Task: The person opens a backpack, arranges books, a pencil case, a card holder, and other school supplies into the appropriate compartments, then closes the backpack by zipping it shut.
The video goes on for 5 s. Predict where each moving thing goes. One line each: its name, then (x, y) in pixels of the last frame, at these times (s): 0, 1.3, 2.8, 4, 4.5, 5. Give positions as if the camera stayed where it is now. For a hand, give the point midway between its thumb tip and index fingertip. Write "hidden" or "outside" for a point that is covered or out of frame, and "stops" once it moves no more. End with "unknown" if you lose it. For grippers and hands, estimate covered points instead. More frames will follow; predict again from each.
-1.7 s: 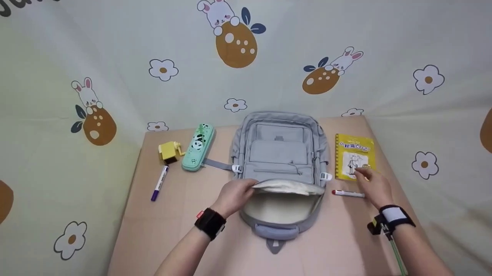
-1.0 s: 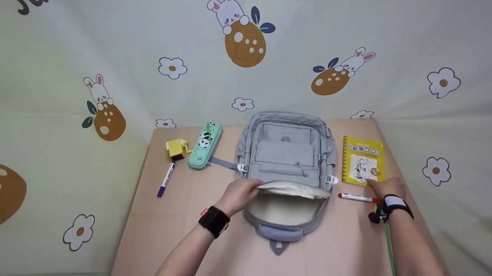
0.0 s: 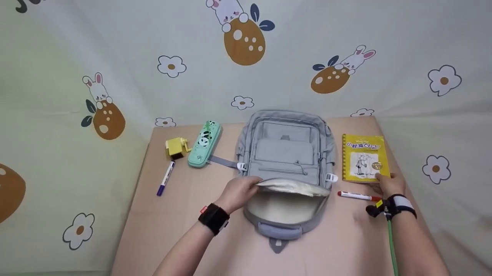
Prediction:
yellow book: (365, 159) (352, 208) (278, 179) (279, 184) hidden hidden
left hand: (258, 188) (259, 165) (259, 166) (259, 170) (259, 184) (260, 206)
right hand: (379, 177) (377, 217) (287, 182) (306, 176) (306, 185) (302, 206)

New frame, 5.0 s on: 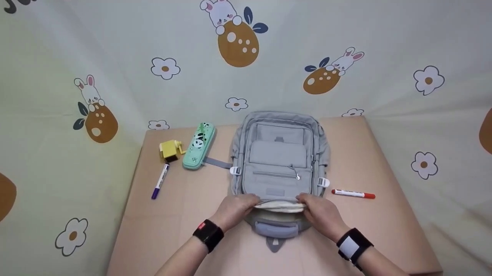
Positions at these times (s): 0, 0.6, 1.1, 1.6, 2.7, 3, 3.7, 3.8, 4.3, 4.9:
left hand: (256, 206) (256, 211) (267, 215) (291, 214) (291, 221) (290, 220) (289, 218) stops
right hand: (298, 204) (297, 211) (295, 214) (303, 205) (324, 172) (324, 173) (323, 173) (324, 174) (330, 185) (328, 200)

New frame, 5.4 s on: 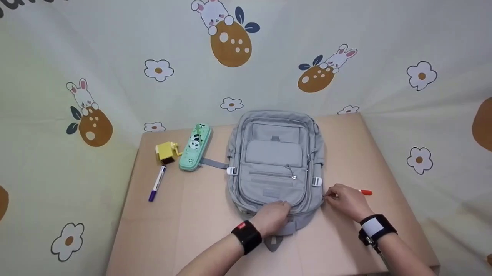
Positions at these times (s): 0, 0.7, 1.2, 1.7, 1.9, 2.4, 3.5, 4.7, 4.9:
left hand: (284, 215) (268, 219) (269, 219) (269, 219) (269, 219) (260, 219) (250, 213) (242, 213) (243, 212)
right hand: (323, 200) (325, 202) (323, 208) (311, 221) (311, 220) (311, 219) (281, 231) (274, 233) (272, 233)

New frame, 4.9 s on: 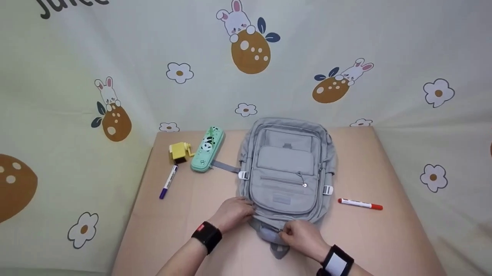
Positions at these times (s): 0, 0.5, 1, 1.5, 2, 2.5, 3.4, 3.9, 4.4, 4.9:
left hand: (251, 217) (250, 217) (257, 222) (256, 225) (255, 226) (238, 220) (236, 211) (236, 213) (235, 203) (234, 184)
right hand: (279, 239) (260, 232) (261, 229) (279, 228) (288, 232) (288, 233) (281, 230) (260, 223) stops

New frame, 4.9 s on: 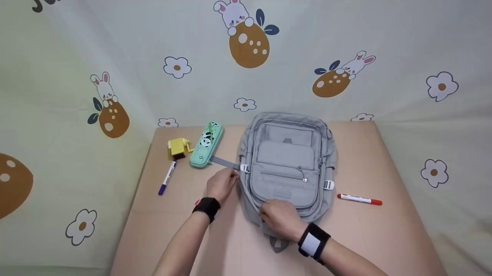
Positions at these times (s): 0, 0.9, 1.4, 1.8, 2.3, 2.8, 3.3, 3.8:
left hand: (234, 180) (234, 176) (234, 171) (236, 165) (236, 167) (240, 171) (261, 219) (286, 207)
right hand: (258, 218) (251, 215) (247, 209) (248, 209) (249, 212) (258, 218) (288, 208) (318, 159)

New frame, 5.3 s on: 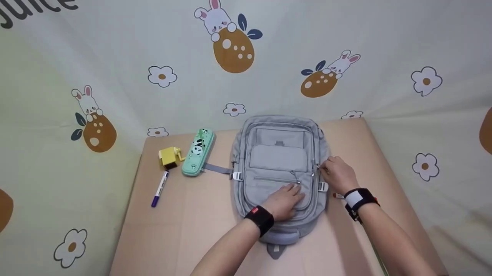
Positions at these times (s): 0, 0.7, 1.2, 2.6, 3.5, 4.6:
left hand: (296, 204) (296, 205) (278, 218) (272, 216) (257, 208) (252, 212)
right hand: (318, 172) (317, 190) (317, 191) (316, 211) (315, 216) (302, 219)

